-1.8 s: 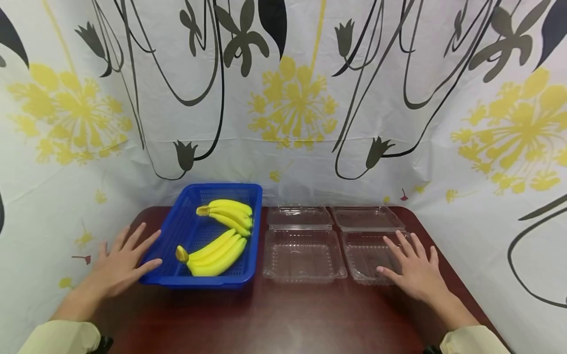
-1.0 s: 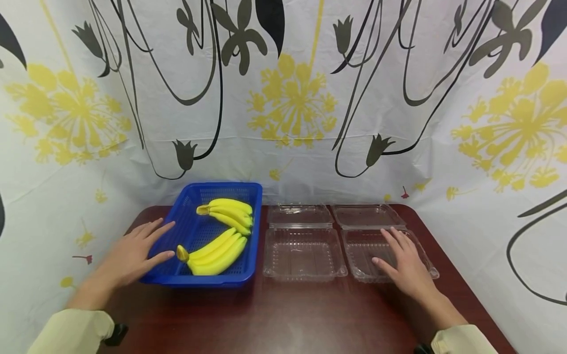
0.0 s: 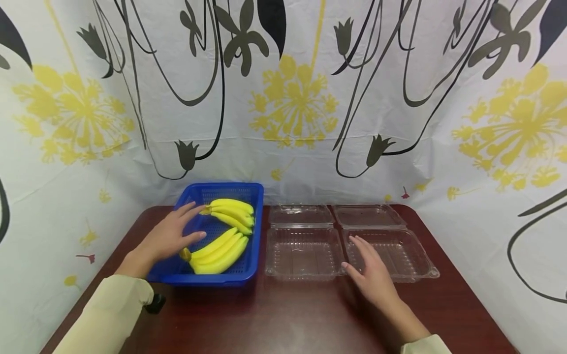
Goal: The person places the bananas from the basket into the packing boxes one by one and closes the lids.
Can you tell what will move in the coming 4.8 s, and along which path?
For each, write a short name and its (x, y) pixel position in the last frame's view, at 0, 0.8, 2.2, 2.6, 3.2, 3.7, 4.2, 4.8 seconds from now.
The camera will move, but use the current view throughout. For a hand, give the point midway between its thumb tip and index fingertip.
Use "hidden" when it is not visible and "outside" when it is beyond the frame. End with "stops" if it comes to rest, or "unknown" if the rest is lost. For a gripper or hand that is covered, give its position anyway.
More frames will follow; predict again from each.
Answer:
left hand: (209, 221) (218, 209) (220, 200) (221, 207) (212, 212) (211, 214) (209, 210) (206, 201)
right hand: (351, 250) (331, 258) (338, 262) stops

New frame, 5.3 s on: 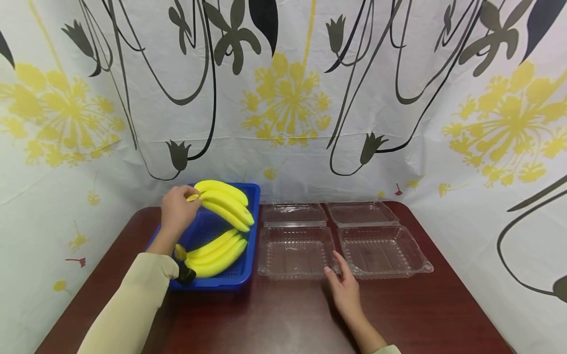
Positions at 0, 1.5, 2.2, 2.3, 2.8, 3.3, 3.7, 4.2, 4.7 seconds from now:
yellow banana bunch: (225, 202) (237, 203) (268, 216) (272, 217) (293, 231) (303, 242) stops
left hand: (203, 198) (215, 195) (246, 210) (251, 211) (275, 222) (287, 237) (289, 240) (283, 246) (282, 253)

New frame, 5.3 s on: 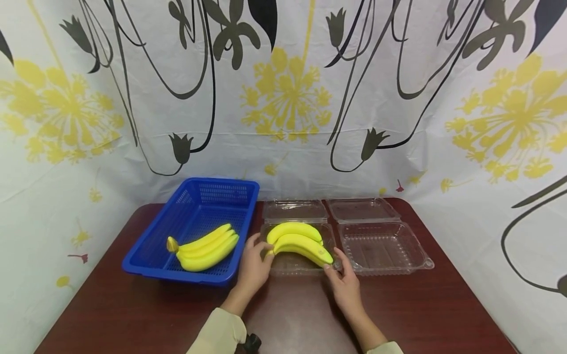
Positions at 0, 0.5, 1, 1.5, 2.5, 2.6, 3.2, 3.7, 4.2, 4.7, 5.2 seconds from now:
right hand: (335, 256) (335, 256) (335, 245) (334, 227) (333, 208) (333, 208) (339, 209) (343, 209) (347, 210) (352, 219) (346, 234)

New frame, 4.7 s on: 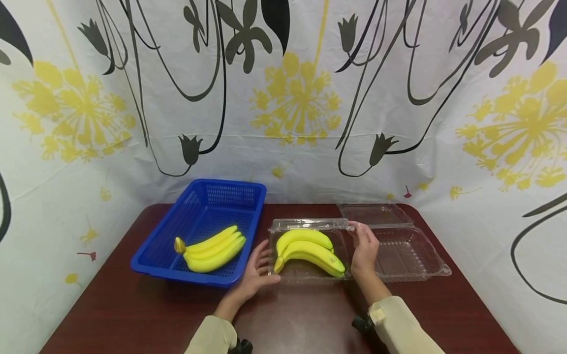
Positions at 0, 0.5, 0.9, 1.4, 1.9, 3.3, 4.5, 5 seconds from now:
yellow banana bunch: (307, 249) (307, 249) (307, 249) (307, 249) (305, 241) (305, 240) (299, 224) (299, 225)
clear plastic clamshell box: (309, 250) (309, 250) (306, 249) (307, 248) (306, 244) (306, 244) (300, 228) (301, 229)
left hand: (278, 258) (278, 257) (279, 256) (280, 254) (278, 252) (279, 250) (276, 240) (284, 241)
right hand: (360, 224) (354, 238) (345, 247) (346, 249) (344, 244) (349, 249) (342, 236) (338, 236)

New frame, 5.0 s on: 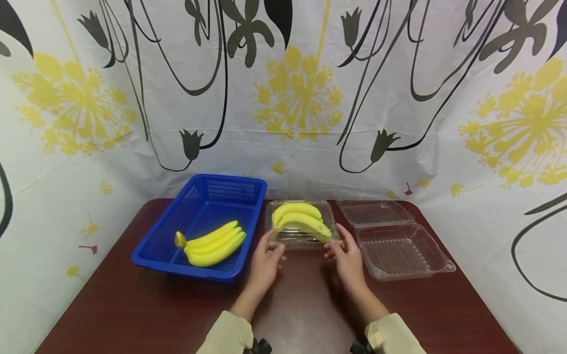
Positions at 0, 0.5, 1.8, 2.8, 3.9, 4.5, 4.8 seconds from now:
clear plastic clamshell box: (395, 240) (395, 240) (395, 240) (395, 240) (389, 242) (383, 241) (382, 241)
left hand: (285, 237) (286, 239) (233, 237) (198, 239) (192, 248) stops
right hand: (338, 232) (351, 232) (406, 241) (431, 241) (436, 250) (429, 252) (427, 254)

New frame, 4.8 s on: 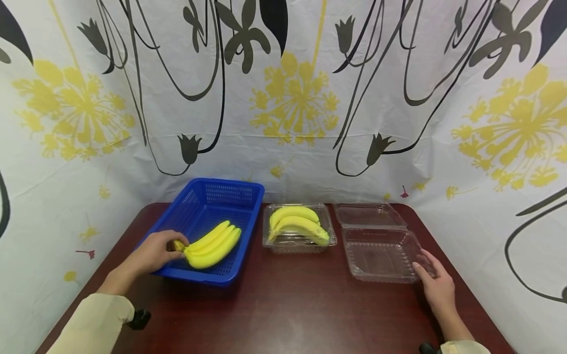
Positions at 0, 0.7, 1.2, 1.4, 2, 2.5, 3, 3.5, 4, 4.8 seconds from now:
yellow banana bunch: (212, 247) (212, 234) (221, 223) (226, 220) (250, 218) (277, 213) (309, 225) (332, 232) (357, 250) (364, 259)
clear plastic clamshell box: (378, 243) (368, 246) (362, 245) stops
left hand: (191, 251) (190, 243) (199, 236) (203, 233) (225, 233) (251, 231) (281, 243) (305, 250) (331, 259) (345, 260)
right hand: (423, 255) (412, 258) (406, 260) stops

